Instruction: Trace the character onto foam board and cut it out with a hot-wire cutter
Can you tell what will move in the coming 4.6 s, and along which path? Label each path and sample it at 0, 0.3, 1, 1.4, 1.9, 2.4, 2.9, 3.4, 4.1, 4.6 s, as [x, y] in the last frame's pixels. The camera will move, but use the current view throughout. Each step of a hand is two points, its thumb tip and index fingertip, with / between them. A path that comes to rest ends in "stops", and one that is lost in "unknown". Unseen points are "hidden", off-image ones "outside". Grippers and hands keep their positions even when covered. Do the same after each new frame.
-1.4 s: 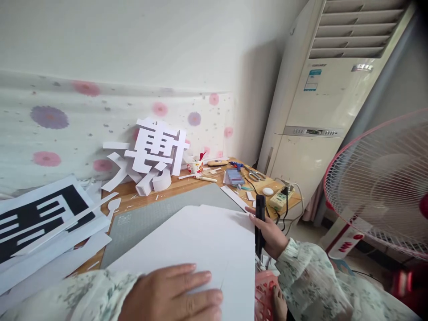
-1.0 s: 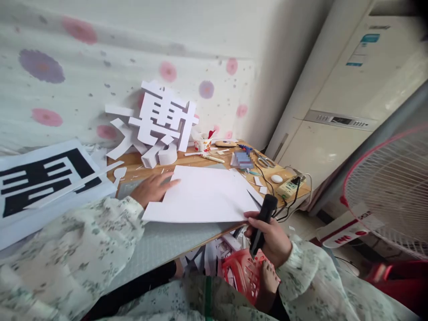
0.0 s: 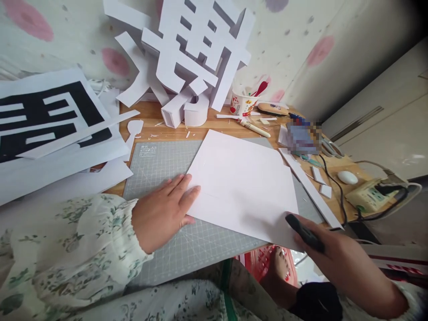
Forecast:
white foam board sheet: [242, 185] [245, 191] [238, 190] [233, 187] stops
black utility knife: [305, 234] [316, 249] [288, 167] [233, 155] [232, 157] [238, 170] [256, 181] [266, 190] [268, 201] [271, 207]
left hand: [189, 216]/[197, 189] [184, 202]/[200, 185] [188, 173]/[200, 169] [183, 170]/[192, 173] [184, 169]/[192, 173] [183, 170]/[191, 172] [183, 170]/[199, 168] [189, 179]/[211, 179] [186, 177]/[213, 180] [186, 177]/[213, 180]
right hand: [296, 236]/[287, 217] [295, 259]/[285, 244] [263, 161]/[249, 156] [207, 155]/[211, 151] [206, 158]/[208, 154] [211, 169]/[213, 164] [227, 175]/[227, 163] [232, 187]/[233, 179] [234, 193]/[232, 186] [238, 197]/[235, 190]

